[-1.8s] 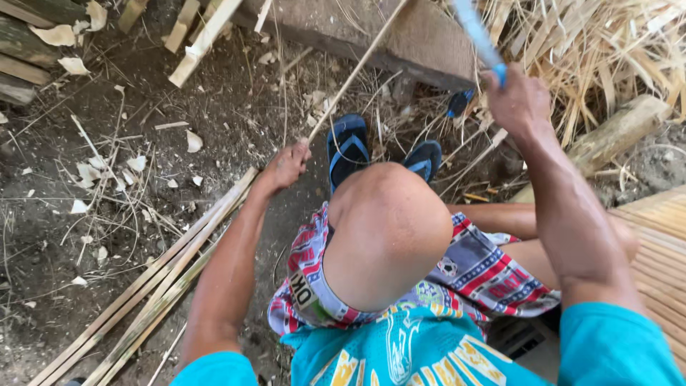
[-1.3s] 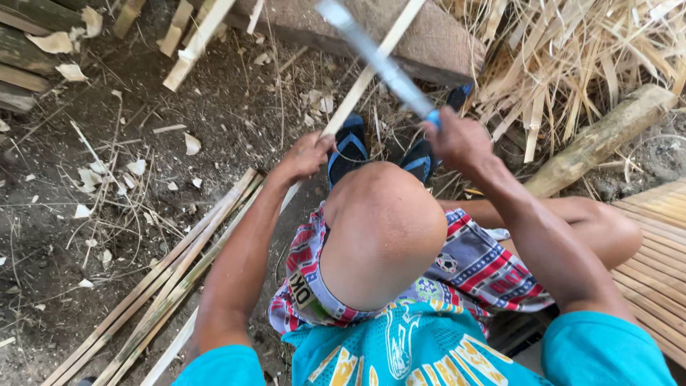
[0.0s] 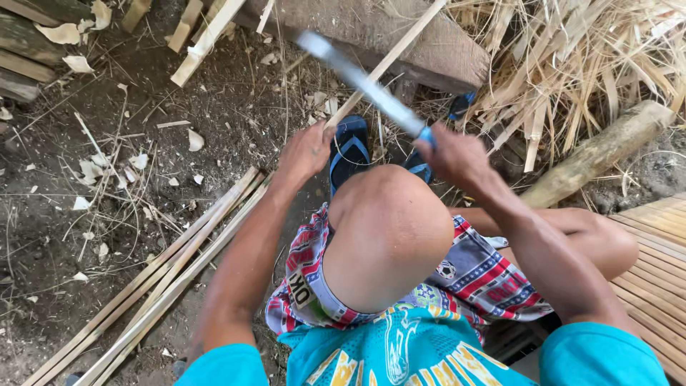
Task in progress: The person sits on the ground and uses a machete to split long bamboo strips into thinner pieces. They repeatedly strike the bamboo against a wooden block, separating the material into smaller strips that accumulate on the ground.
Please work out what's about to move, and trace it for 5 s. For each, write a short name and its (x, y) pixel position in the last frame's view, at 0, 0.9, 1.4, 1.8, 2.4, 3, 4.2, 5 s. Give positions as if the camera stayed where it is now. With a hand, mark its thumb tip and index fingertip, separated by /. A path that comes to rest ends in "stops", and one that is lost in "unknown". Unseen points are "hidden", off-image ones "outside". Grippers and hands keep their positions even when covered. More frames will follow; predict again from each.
machete with blue handle: (373, 91) (473, 50) (474, 47) (452, 53) (368, 78) (287, 101) (408, 43) (407, 78)
long bamboo strip: (292, 163) (266, 179) (269, 185) (267, 184) (179, 250) (117, 306) hidden hidden
long pale bamboo strip: (209, 39) (209, 39) (209, 39) (209, 39) (209, 39) (209, 39) outside (418, 47)
left hand: (330, 129)/(324, 131) (307, 144)/(303, 149) (302, 152)/(297, 152) (332, 133)/(318, 110) (267, 184)/(261, 173) (251, 199)/(242, 189) (285, 41)/(273, 40) (350, 116)/(358, 128)
right hand: (421, 144)/(438, 143) (478, 89)/(488, 100) (481, 82)/(494, 96) (461, 97)/(473, 110) (406, 126)/(423, 133) (335, 134)/(353, 130) (405, 115)/(421, 116) (432, 138)/(447, 134)

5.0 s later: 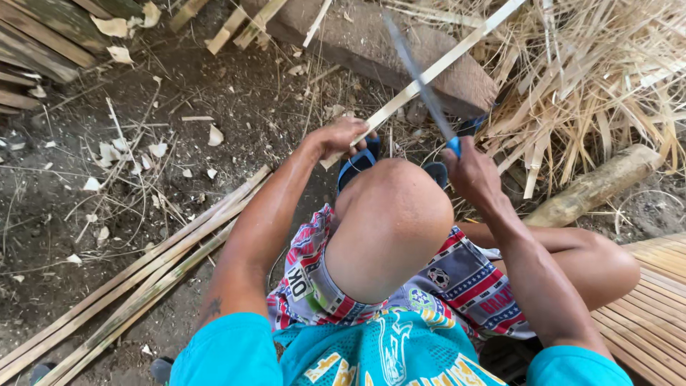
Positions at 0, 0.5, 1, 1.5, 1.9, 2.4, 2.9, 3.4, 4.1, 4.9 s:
machete with blue handle: (426, 94) (414, 100) (376, 129) (375, 124) (460, 74) (457, 68) (478, 78) (420, 90) (389, 96) (508, 69)
long pale bamboo strip: (439, 66) (423, 74) (423, 80) (420, 83) (400, 103) (381, 101) (357, 132) (323, 159) (328, 145) (299, 158)
left hand: (368, 126)/(374, 139) (354, 135)/(356, 149) (354, 141)/(354, 154) (361, 136)/(362, 146) (334, 150)/(333, 163) (343, 143)/(339, 146) (341, 152)/(322, 141) (325, 159)/(317, 159) (352, 118)/(350, 112) (320, 161)/(312, 149)
right hand: (446, 151)/(459, 150) (445, 151)/(459, 153) (428, 168)/(447, 165) (431, 161)/(445, 149) (485, 125)/(504, 133) (471, 107)/(485, 109) (485, 111)/(500, 121) (451, 138)/(470, 130) (438, 138)/(456, 143) (512, 105)/(520, 115)

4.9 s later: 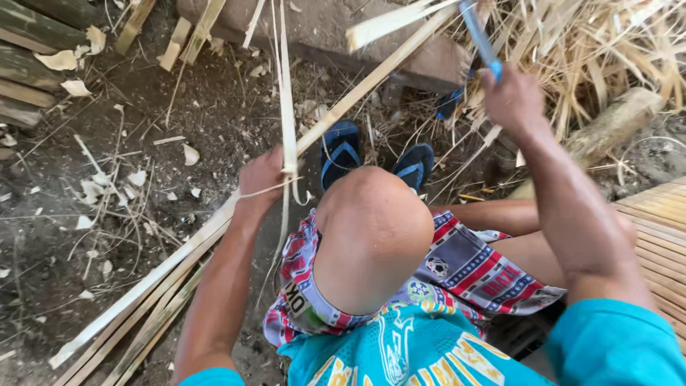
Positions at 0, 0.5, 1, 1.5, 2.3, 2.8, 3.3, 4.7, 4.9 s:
machete with blue handle: (478, 34) (455, 46) (445, 40) (452, 40) (388, 106) (520, 23) (467, 58) (423, 67) (427, 58)
long pale bamboo strip: (273, 166) (265, 177) (269, 164) (273, 171) (288, 161) (291, 167) (311, 151) (294, 167) (286, 179)
thin bamboo shaving: hidden hidden hidden (308, 116) (308, 116) (308, 116) (324, 79) hidden hidden
left hand: (295, 165)/(285, 154) (295, 149)/(292, 157) (303, 151)/(294, 146) (290, 163)/(286, 164) (308, 132)/(300, 133) (313, 157)/(297, 144) (324, 70)/(331, 70) (307, 168)/(294, 167) (304, 166)/(297, 168)
right hand: (487, 73)/(499, 81) (463, 86)/(483, 91) (454, 90)/(474, 97) (464, 80)/(490, 82) (451, 99)/(472, 97) (507, 65)/(502, 91) (461, 107)/(455, 126) (433, 132)/(448, 123) (448, 119)/(463, 109)

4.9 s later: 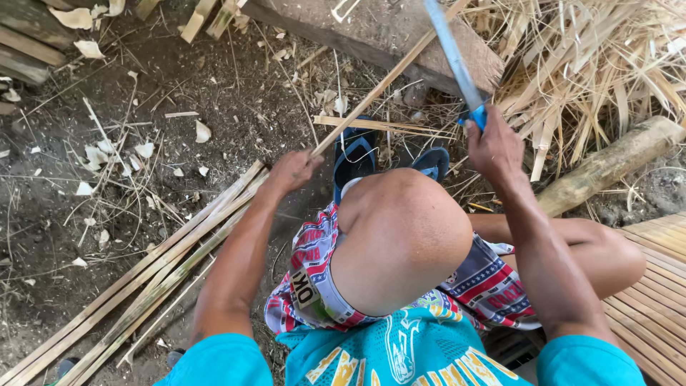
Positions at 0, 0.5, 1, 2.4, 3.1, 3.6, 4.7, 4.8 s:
machete with blue handle: (454, 60) (397, 74) (463, 45) (533, 22) (389, 94) (380, 101) (466, 33) (463, 34)
long pale bamboo strip: (300, 172) (316, 169) (297, 173) (290, 174) (300, 157) (308, 157) (265, 162) (263, 159)
left hand: (320, 160)/(312, 161) (342, 136)/(336, 133) (323, 151)/(317, 148) (307, 157)/(300, 159) (337, 129)/(327, 127) (336, 131)/(330, 140) (338, 100)/(353, 103) (334, 98)/(350, 98)
right hand: (471, 122)/(486, 113) (430, 128)/(448, 128) (482, 92)/(497, 99) (532, 65)/(532, 82) (450, 117)/(468, 122) (435, 137)/(453, 131) (473, 83)/(489, 89) (470, 83)/(489, 76)

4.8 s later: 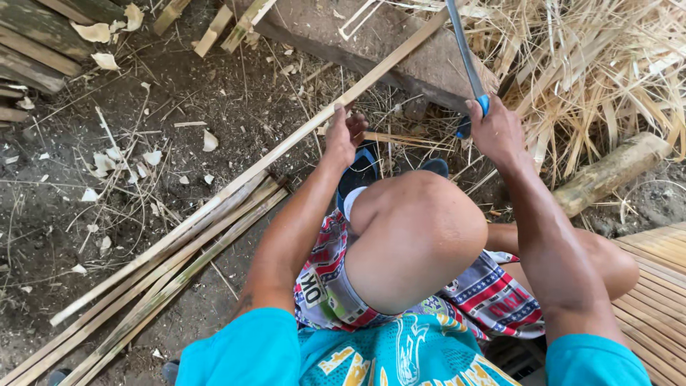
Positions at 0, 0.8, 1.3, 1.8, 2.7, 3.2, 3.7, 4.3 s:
machete with blue handle: (466, 56) (413, 98) (499, 116) (465, 72) (394, 99) (381, 109) (514, 49) (460, 71)
long pale bamboo strip: (263, 163) (214, 16) (376, 37) (360, 135) (306, 163) (313, 164) (295, 174) (298, 175)
left hand: (338, 108)/(352, 109) (295, 39)/(287, 32) (348, 100)/(344, 96) (364, 141)/(365, 147) (322, 158)/(317, 164) (339, 142)/(336, 139) (329, 161)/(316, 144) (322, 157)/(316, 157)
right hand: (471, 102)/(489, 97) (436, 143)/(447, 150) (471, 131)/(474, 143) (480, 134)/(493, 138) (449, 144)/(471, 138) (429, 153)/(446, 153) (516, 90)/(529, 108) (482, 112)/(501, 120)

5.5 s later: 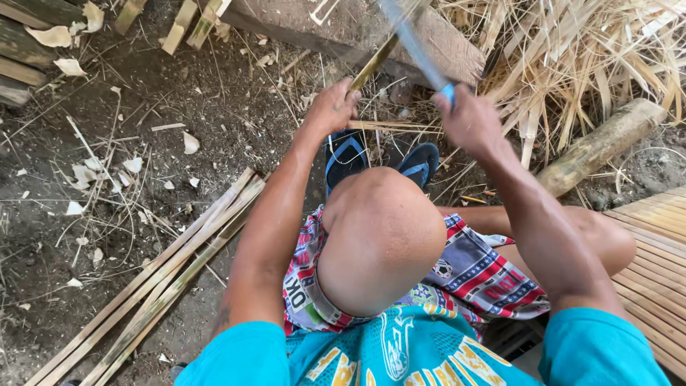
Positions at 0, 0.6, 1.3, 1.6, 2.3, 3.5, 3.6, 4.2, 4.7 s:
machete with blue handle: (416, 48) (433, 60) (353, 105) (349, 131) (417, 59) (468, 56) (446, 55) (451, 62) (503, 40)
long pale bamboo strip: (316, 127) (320, 131) (294, 159) (293, 166) (295, 166) (300, 150) (300, 147) (319, 154) (277, 179)
left hand: (358, 91)/(356, 90) (361, 92)/(357, 92) (315, 138)/(311, 140) (307, 144)/(300, 147) (313, 153)/(314, 150) (353, 117)/(344, 86) (360, 96)/(358, 73) (359, 124)/(355, 96) (302, 157)/(299, 150)
right hand: (437, 98)/(454, 104) (451, 103)/(469, 110) (406, 146)/(425, 143) (408, 159)/(425, 147) (437, 117)/(455, 120) (471, 95)/(488, 106) (458, 104)/(472, 114) (465, 110)/(483, 115) (507, 77)/(517, 96)

